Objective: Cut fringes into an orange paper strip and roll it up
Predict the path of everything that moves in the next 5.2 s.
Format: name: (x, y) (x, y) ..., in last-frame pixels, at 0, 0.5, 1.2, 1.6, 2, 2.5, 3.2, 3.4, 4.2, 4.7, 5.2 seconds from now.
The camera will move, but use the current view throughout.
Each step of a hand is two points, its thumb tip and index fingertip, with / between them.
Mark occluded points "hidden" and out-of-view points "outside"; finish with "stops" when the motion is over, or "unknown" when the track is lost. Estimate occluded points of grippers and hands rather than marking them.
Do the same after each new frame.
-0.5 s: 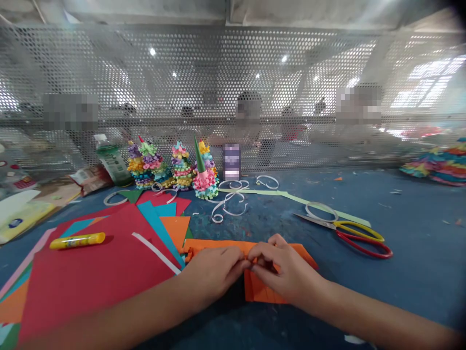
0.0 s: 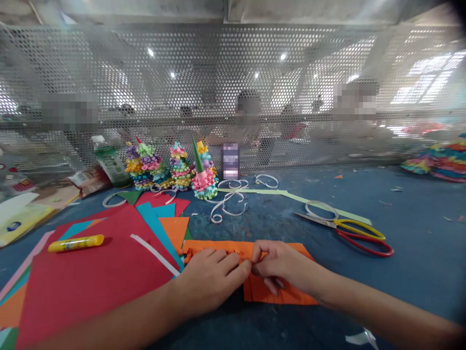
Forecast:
left hand: (238, 273)/(246, 266) (239, 272)/(240, 271) (238, 273)/(245, 269) (242, 270)/(242, 267) (243, 271)/(242, 271) (246, 274)/(244, 273) (247, 270)/(242, 272) (248, 270)/(243, 269) (243, 269)/(243, 268) (240, 266)/(239, 265) (245, 267)/(239, 267)
right hand: (257, 272)/(253, 264) (254, 270)/(251, 269) (255, 271)/(253, 270) (257, 272)/(254, 273) (261, 273)/(254, 275) (258, 273)/(252, 273) (255, 270)/(253, 270) (257, 271)/(256, 273) (253, 268)/(253, 266) stops

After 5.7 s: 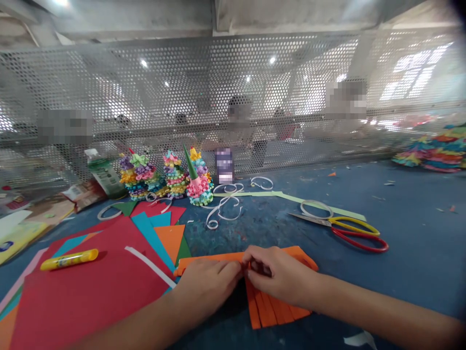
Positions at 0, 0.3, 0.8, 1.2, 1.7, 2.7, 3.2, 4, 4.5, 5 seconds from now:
orange fringed paper strip: (251, 282) (252, 285) (256, 290) (256, 291) (256, 295) (239, 251) stops
left hand: (237, 273)/(233, 277) (236, 274)/(234, 277) (235, 273)/(236, 274) (236, 276)/(235, 279) (234, 281)/(237, 278) (224, 247)/(226, 239) (239, 274)/(234, 272) (235, 266)/(232, 268) (236, 261)/(234, 262) (231, 269)/(235, 267)
right hand: (253, 273)/(247, 273) (248, 272)/(248, 276) (249, 273)/(250, 277) (250, 273)/(249, 276) (252, 276)/(248, 276) (257, 255)/(248, 243) unknown

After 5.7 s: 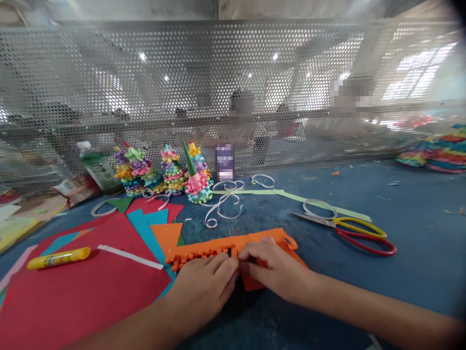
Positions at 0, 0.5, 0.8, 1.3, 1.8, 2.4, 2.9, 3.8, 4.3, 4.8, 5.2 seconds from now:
orange fringed paper strip: (239, 251) (238, 253) (239, 256) (241, 258) (243, 269) (244, 272) (247, 277) (248, 286) stops

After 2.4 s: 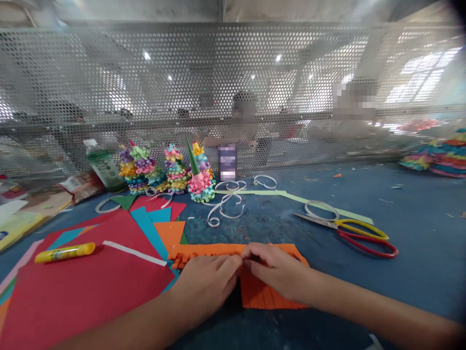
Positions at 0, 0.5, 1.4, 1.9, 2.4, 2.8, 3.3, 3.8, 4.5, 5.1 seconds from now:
orange fringed paper strip: (246, 270) (249, 275) (250, 284) (248, 285) (249, 285) (250, 285) (249, 289) (249, 285) (241, 241) (241, 241)
left hand: (236, 271)/(237, 271) (236, 268)/(237, 267) (236, 269)/(234, 267) (235, 268)/(235, 266) (237, 269)/(235, 268) (237, 267)/(236, 263) (236, 268)/(234, 269) (233, 270)/(236, 266) (222, 243)/(231, 232) (249, 264)/(242, 265)
right hand: (248, 261)/(246, 270) (248, 262)/(245, 267) (248, 268)/(247, 271) (250, 265)/(248, 271) (248, 263)/(247, 270) (248, 260)/(246, 269) (251, 265)/(244, 267) (250, 265)/(244, 269) (263, 248)/(250, 241) (261, 258)/(253, 258)

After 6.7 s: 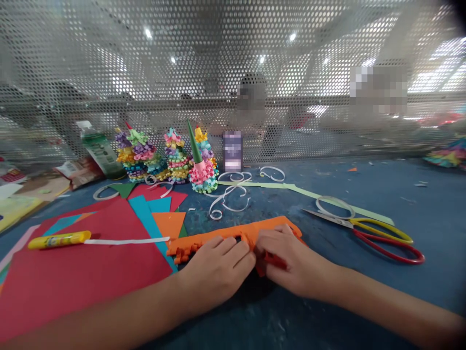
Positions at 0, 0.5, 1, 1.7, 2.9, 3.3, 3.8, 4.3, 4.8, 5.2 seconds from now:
orange fringed paper strip: (240, 239) (243, 241) (243, 240) (245, 240) (250, 253) (252, 257) (254, 260) (263, 280) stops
right hand: (272, 266)/(268, 268) (268, 266)/(270, 266) (261, 259)/(263, 265) (265, 260)/(269, 266) (265, 257)/(263, 262) (261, 255)/(261, 262) (258, 260)/(259, 264) (260, 255)/(262, 262) (262, 258)/(261, 262) (263, 254)/(262, 258)

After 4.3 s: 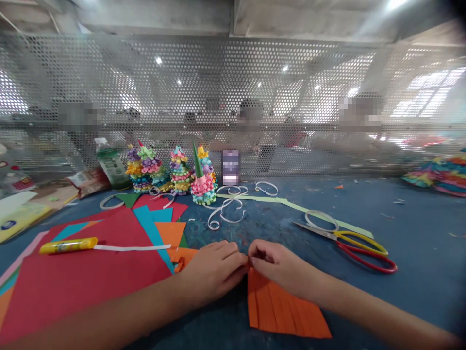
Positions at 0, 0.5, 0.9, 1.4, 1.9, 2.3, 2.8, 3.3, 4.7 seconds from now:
orange fringed paper strip: (255, 284) (255, 284) (255, 283) (255, 286) (255, 288) (254, 287) (253, 287) (253, 288) (233, 249)
left hand: (245, 269)/(243, 269) (244, 270)/(243, 267) (247, 268)/(242, 265) (248, 267)/(240, 265) (247, 266)/(241, 265) (247, 266)/(243, 264) (243, 264)/(242, 263) (243, 266)/(241, 265) (245, 276)/(247, 260)
right hand: (253, 262)/(254, 267) (255, 265)/(254, 268) (255, 260)/(255, 264) (256, 263)/(255, 266) (256, 263)/(252, 263) (255, 262)/(251, 266) (250, 262)/(250, 265) (250, 264)/(251, 263) (262, 271)/(249, 267)

